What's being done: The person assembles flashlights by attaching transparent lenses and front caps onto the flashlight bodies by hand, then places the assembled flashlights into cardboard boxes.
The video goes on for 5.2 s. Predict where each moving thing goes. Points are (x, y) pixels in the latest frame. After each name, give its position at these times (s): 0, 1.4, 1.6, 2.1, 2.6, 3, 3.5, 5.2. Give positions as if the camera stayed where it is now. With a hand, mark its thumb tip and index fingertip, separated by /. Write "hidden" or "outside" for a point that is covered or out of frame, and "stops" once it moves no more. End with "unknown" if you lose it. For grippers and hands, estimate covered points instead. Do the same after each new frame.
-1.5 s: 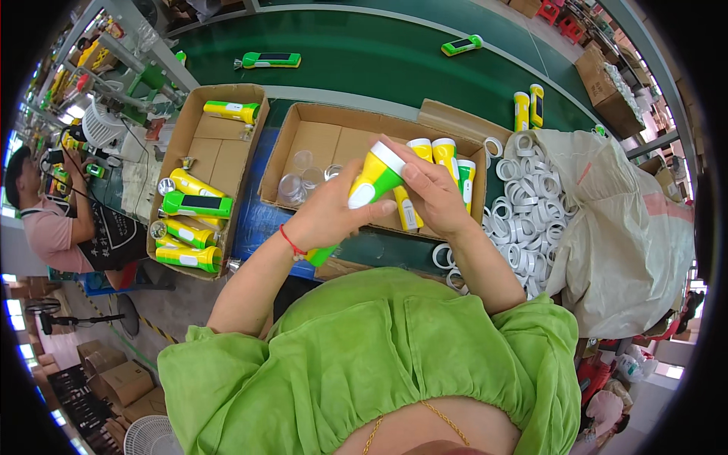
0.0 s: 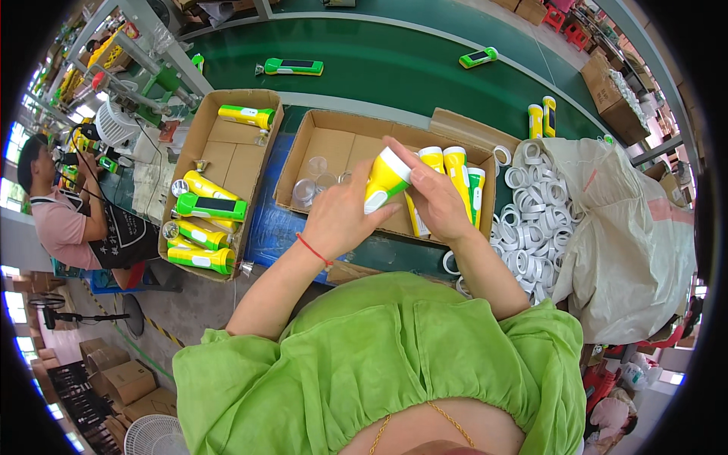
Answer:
green and yellow flashlight: (380, 189) (376, 205) (369, 191) (356, 195) (372, 205) (378, 206) (366, 207) (380, 212)
left hand: (396, 209)/(374, 162) (402, 211)/(392, 189) (395, 202)/(383, 166) (308, 157)/(338, 135) (399, 224)/(384, 176) (404, 223)/(389, 178) (385, 227)/(381, 182) (379, 209)/(390, 182)
right hand: (416, 171)/(394, 147) (393, 179)/(389, 154) (385, 225)/(409, 142) (376, 239)/(387, 203) (371, 225)/(372, 179) (372, 229)/(370, 188) (366, 261)/(360, 205) (372, 230)/(384, 194)

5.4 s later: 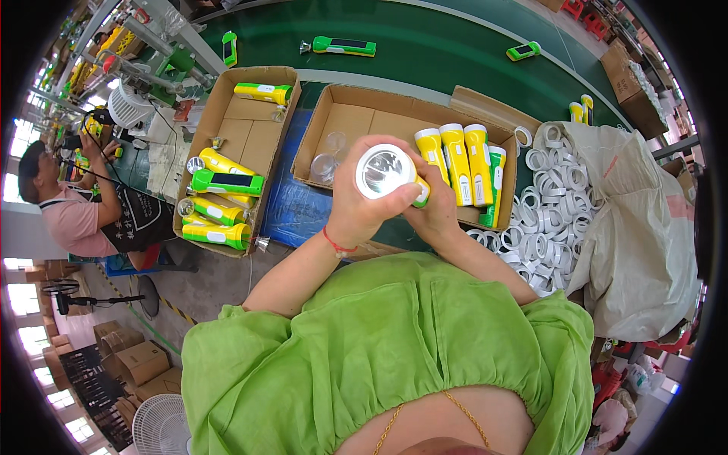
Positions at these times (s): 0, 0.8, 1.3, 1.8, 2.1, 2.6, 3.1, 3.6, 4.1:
green and yellow flashlight: (392, 176) (396, 196) (371, 167) (368, 182) (364, 186) (376, 150) (378, 184) (380, 165) (388, 159)
left hand: (422, 191)/(404, 148) (422, 211)/(407, 169) (401, 170)/(382, 137) (330, 147)/(360, 128) (318, 157)/(355, 130) (359, 123)/(360, 113) (338, 144)/(376, 114) (330, 121)/(361, 106) (376, 126)/(365, 111)
right hand: (392, 198)/(409, 170) (390, 205)/(384, 156) (398, 216)/(411, 141) (386, 246)/(381, 226) (378, 251)/(370, 232) (407, 175)/(415, 154) (390, 254)/(378, 234) (393, 228)/(382, 190) (405, 200)/(413, 165)

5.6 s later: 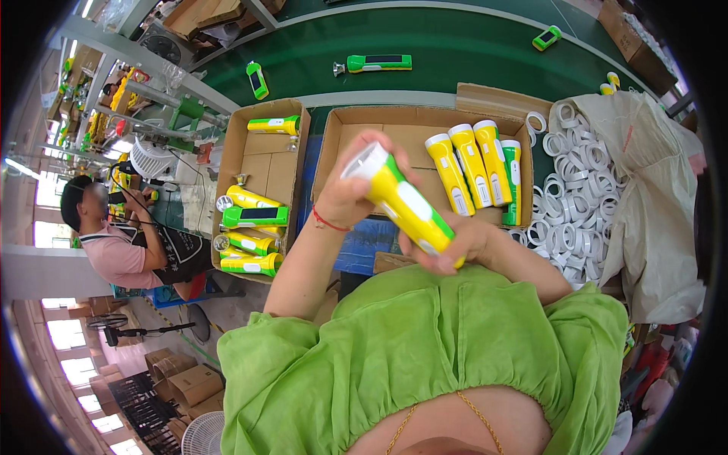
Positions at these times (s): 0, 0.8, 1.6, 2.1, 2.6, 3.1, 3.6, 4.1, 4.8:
green and yellow flashlight: (407, 205) (384, 172) (391, 160) (391, 175) (396, 175) (376, 173) (396, 193) (406, 194) (410, 200)
left hand: (368, 184)/(391, 143) (355, 157)/(368, 120) (379, 145)/(378, 117) (423, 199)/(406, 149) (426, 182)/(401, 144) (417, 186)/(386, 145) (423, 221)/(409, 166) (436, 211)/(414, 167) (436, 213)/(420, 174)
right hand: (448, 269)/(405, 253) (412, 211)/(412, 169) (414, 190)/(421, 167) (407, 226)/(397, 179) (410, 206)/(403, 154) (411, 208)/(406, 161) (399, 218)/(400, 179) (416, 202)/(396, 140) (399, 212)/(392, 161)

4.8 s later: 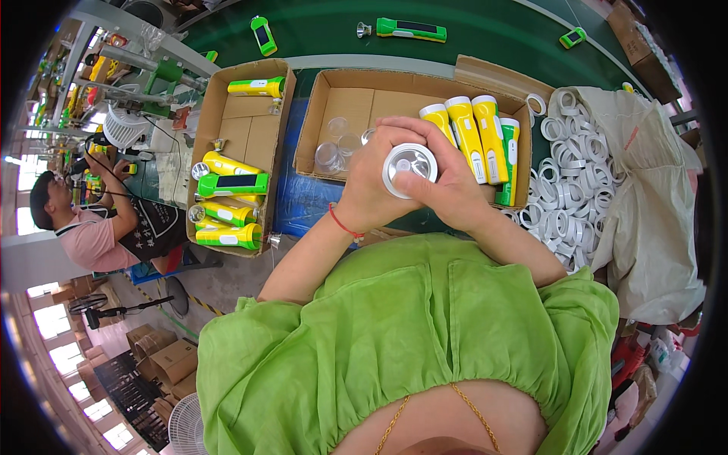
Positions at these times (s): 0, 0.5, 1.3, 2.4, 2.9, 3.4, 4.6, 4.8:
green and yellow flashlight: (409, 171) (410, 172) (385, 159) (588, 67) stops
green and yellow flashlight: (411, 31) (411, 31) (411, 31) (429, 31) (329, 88) (319, 224) (383, 187) (382, 190)
transparent lens: hidden hidden hidden hidden hidden hidden (381, 163) (351, 170)
left hand: (434, 187)/(420, 144) (435, 189)/(418, 144) (420, 177)/(394, 134) (339, 134)/(344, 122) (309, 96)/(331, 88) (357, 205)/(372, 199) (375, 202)/(371, 165) (352, 179)/(359, 153)
right hand: (397, 184)/(390, 127) (401, 175)/(391, 127) (404, 173)/(402, 115) (458, 36)/(461, 16) (378, 121)/(386, 105) (358, 179)/(347, 173) (400, 169)/(402, 161) (500, 122)/(501, 118)

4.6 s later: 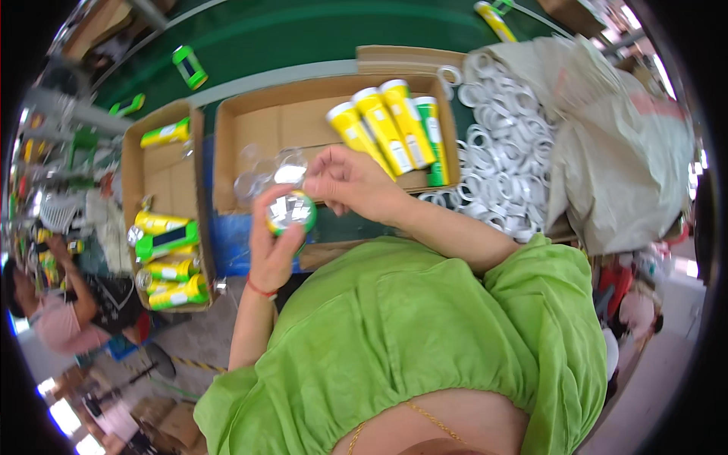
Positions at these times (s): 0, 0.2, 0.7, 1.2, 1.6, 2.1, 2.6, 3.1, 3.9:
green and yellow flashlight: (291, 214) (285, 219) (301, 218) (298, 215) (313, 221) (310, 213) (294, 216) (293, 214) (294, 249)
transparent lens: (296, 182) (268, 198) (292, 186) (291, 175) hidden hidden hidden hidden hidden
white front cap ring: hidden hidden (452, 73) (466, 90) (325, 150) (304, 166) (296, 183) (288, 199) (304, 192)
left hand: (300, 224)/(288, 187) (269, 208)/(272, 178) (279, 186)/(299, 171) (279, 179)/(294, 163) (294, 173)/(316, 158) (295, 185)/(307, 166) (275, 186)/(295, 163) (271, 177)/(298, 166) (307, 230)/(325, 199)
right hand: (317, 183)/(318, 174) (415, 104)/(416, 99) (456, 85)/(452, 71) (453, 96)/(465, 85) (320, 203)/(316, 164) (314, 183)/(302, 155) (314, 212)/(309, 193) (300, 227)/(287, 197) (331, 200)/(301, 169)

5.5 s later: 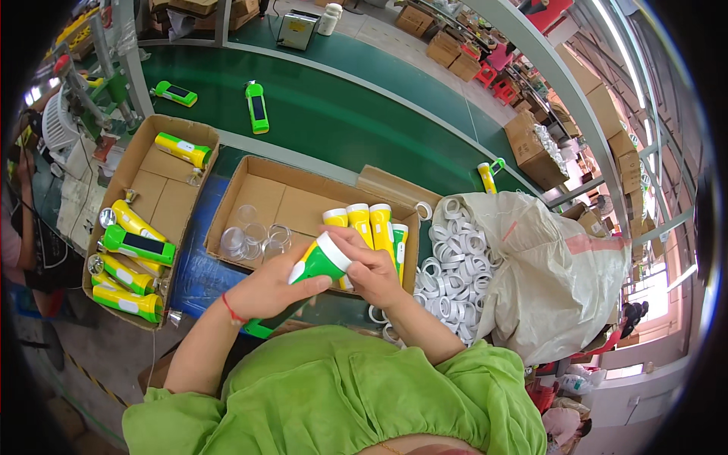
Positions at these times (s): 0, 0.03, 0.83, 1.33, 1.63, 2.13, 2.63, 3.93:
green and yellow flashlight: (301, 280) (295, 289) (318, 253) (322, 249) (312, 244) (327, 261) (336, 280) (319, 270)
white front cap ring: (334, 250) (334, 251) (343, 228) (339, 222) (347, 226) (329, 259) (339, 279) (302, 219)
left hand: (329, 279)/(320, 256) (333, 284)/(328, 264) (346, 262)/(326, 241) (344, 264)/(326, 241) (332, 255)/(318, 221) (355, 288)/(339, 231) (363, 307)/(363, 262) (270, 199)/(323, 202)
right hand: (344, 260)/(328, 235) (344, 264)/(327, 239) (364, 229)/(347, 208) (348, 234)/(334, 216) (361, 222)/(350, 204) (314, 295)/(331, 219) (312, 283)/(316, 247) (318, 308)/(303, 295)

